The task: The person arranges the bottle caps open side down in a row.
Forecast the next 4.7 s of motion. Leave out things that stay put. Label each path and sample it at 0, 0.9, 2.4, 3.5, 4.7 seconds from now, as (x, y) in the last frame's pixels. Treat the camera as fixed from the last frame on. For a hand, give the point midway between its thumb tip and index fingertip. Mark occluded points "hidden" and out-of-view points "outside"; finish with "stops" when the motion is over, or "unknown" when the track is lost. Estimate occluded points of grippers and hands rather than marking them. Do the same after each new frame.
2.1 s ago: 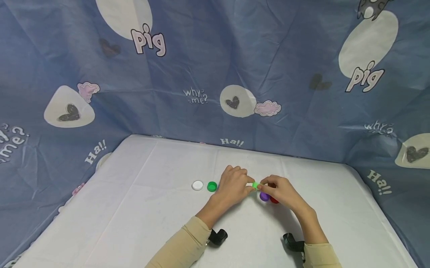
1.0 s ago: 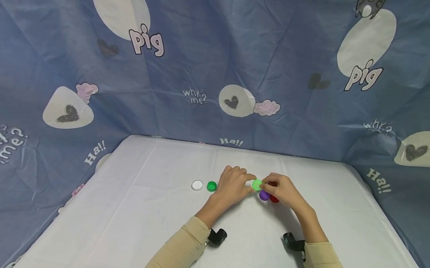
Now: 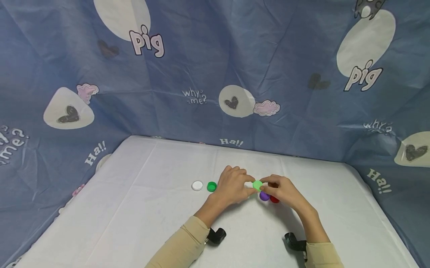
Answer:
light green bottle cap: (258, 185) (256, 187) (255, 193) stops
left hand: (252, 186) (250, 188) (248, 194) (239, 191) (237, 188)
right hand: (255, 186) (253, 189) (252, 195) (244, 193) (241, 190)

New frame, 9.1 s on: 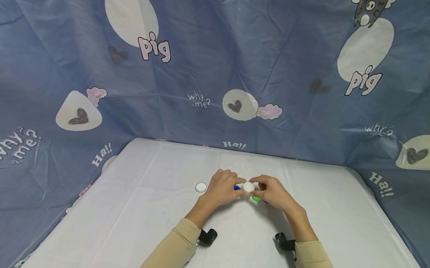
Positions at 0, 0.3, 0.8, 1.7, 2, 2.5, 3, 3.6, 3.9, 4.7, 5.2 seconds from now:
left hand: (242, 188) (242, 188) (242, 190) (240, 193) (239, 193) (237, 191) (230, 191) (230, 192) (232, 190) (232, 187) (232, 186)
right hand: (244, 189) (245, 188) (244, 190) (243, 194) (243, 195) (240, 193) (235, 192) (234, 194) (233, 192) (234, 189) (235, 187)

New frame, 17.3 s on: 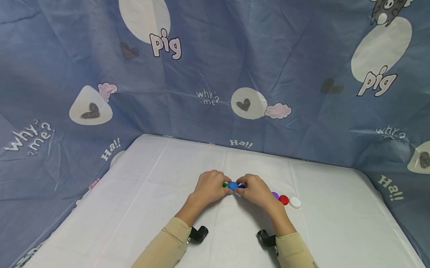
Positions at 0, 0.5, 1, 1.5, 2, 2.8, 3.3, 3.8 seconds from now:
left hand: (228, 187) (227, 188) (226, 186) (219, 185) (214, 184) (216, 184) (217, 182) (217, 180)
right hand: (231, 188) (231, 190) (228, 187) (223, 185) (217, 186) (217, 184) (219, 182) (220, 181)

